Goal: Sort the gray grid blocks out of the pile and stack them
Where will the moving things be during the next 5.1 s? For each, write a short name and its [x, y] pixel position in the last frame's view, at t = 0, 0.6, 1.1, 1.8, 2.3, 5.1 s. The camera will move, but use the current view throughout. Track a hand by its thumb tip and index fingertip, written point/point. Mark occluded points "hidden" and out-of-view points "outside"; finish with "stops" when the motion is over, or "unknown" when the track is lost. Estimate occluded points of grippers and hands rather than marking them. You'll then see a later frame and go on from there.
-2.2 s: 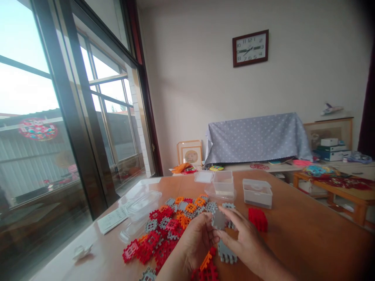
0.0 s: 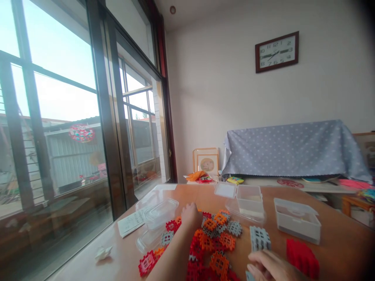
gray solid square block: hidden hidden [220, 228] [257, 259] [260, 280] [286, 271]
stack of gray blocks: [251, 278] [251, 278] [251, 278] [251, 278] [251, 278] [287, 277]
left hand: [199, 214]/[198, 210] [205, 220]/[203, 216] [225, 232]/[228, 230] [247, 267]/[257, 265] [242, 276]/[247, 267] [263, 244]/[277, 263]

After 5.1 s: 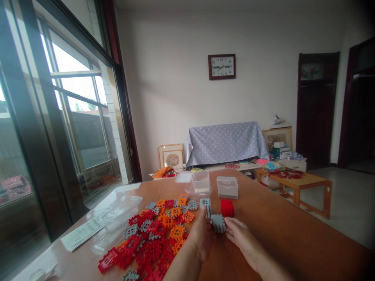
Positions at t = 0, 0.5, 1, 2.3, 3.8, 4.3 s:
left hand: [204, 207]/[214, 218] [206, 206]/[216, 218] [207, 210]/[212, 219] [158, 225]/[163, 222] [162, 225]/[165, 224] [163, 225]/[165, 225]

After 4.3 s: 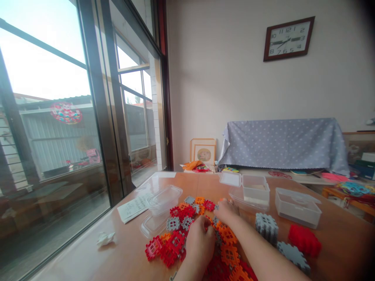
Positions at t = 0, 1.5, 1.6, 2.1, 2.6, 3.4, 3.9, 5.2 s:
gray solid square block: [217, 208] [253, 256] [257, 261] [293, 240] [293, 250] [297, 251] stops
left hand: [210, 229]/[212, 230] [244, 249]/[238, 242] [247, 254]/[242, 245] [247, 243]/[241, 242] [245, 243]/[239, 246] [233, 232]/[228, 233] [229, 229]/[224, 231] [242, 239]/[239, 239]
right hand: [216, 209]/[219, 205] [266, 271]/[252, 235] [270, 277]/[254, 242] [302, 252]/[290, 230] [302, 257]/[293, 239] [279, 252]/[268, 240] [244, 236]/[233, 227] [260, 260]/[252, 234]

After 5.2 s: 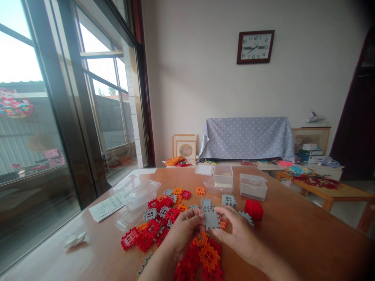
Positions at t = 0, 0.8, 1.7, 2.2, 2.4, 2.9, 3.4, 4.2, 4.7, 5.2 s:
gray solid square block: [212, 220] [245, 215] stops
left hand: [205, 216]/[204, 217] [219, 200]/[224, 206] [234, 205]/[245, 212] [236, 204]/[245, 209] [234, 204]/[244, 211] [237, 204]/[247, 209] [237, 204]/[247, 210] [236, 204]/[242, 208] [225, 202]/[220, 199] [192, 205]/[192, 199]
right hand: [218, 229]/[214, 211] [249, 222]/[246, 210] [257, 217]/[250, 219] [256, 215]/[248, 213] [255, 216]/[247, 211] [256, 217]/[248, 212] [255, 218]/[247, 213] [261, 212]/[253, 210] [260, 211]/[257, 222] [260, 210]/[254, 217]

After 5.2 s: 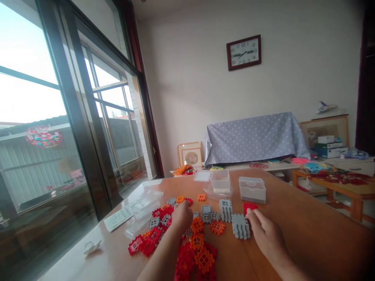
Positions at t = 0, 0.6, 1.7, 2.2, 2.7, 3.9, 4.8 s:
gray solid square block: hidden hidden [233, 208] [236, 211] [240, 215] stops
left hand: [190, 211]/[190, 206] [191, 211]/[192, 211] [228, 216]/[233, 215] [230, 220]/[236, 216] [231, 224]/[232, 213] [219, 213]/[220, 206] [204, 210]/[202, 205]
right hand: [249, 212]/[246, 220] [248, 209]/[248, 218] [241, 217]/[241, 203] [241, 219]/[239, 205] [245, 220]/[243, 211] [249, 213]/[246, 212] [252, 207]/[251, 215]

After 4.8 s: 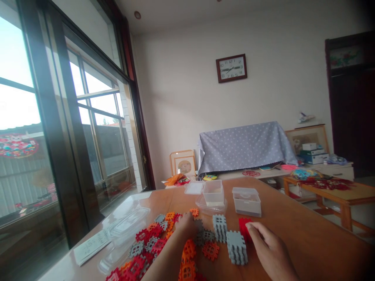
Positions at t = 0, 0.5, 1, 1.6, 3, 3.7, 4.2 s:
gray solid square block: hidden [194, 213] [233, 234] [234, 239] [234, 239] hidden hidden
gray solid square block: hidden hidden hidden [221, 273] [220, 276] [229, 245] [235, 237]
left hand: [196, 230]/[193, 223] [195, 216]/[196, 216] [224, 242]/[227, 240] [217, 238]/[219, 236] [218, 262]/[217, 255] [220, 237]/[218, 240] [213, 229]/[225, 234]
right hand: [249, 226]/[248, 235] [252, 224]/[248, 227] [241, 242]/[234, 225] [245, 232]/[242, 229] [246, 237]/[244, 238] [237, 257]/[231, 237] [242, 243]/[240, 227]

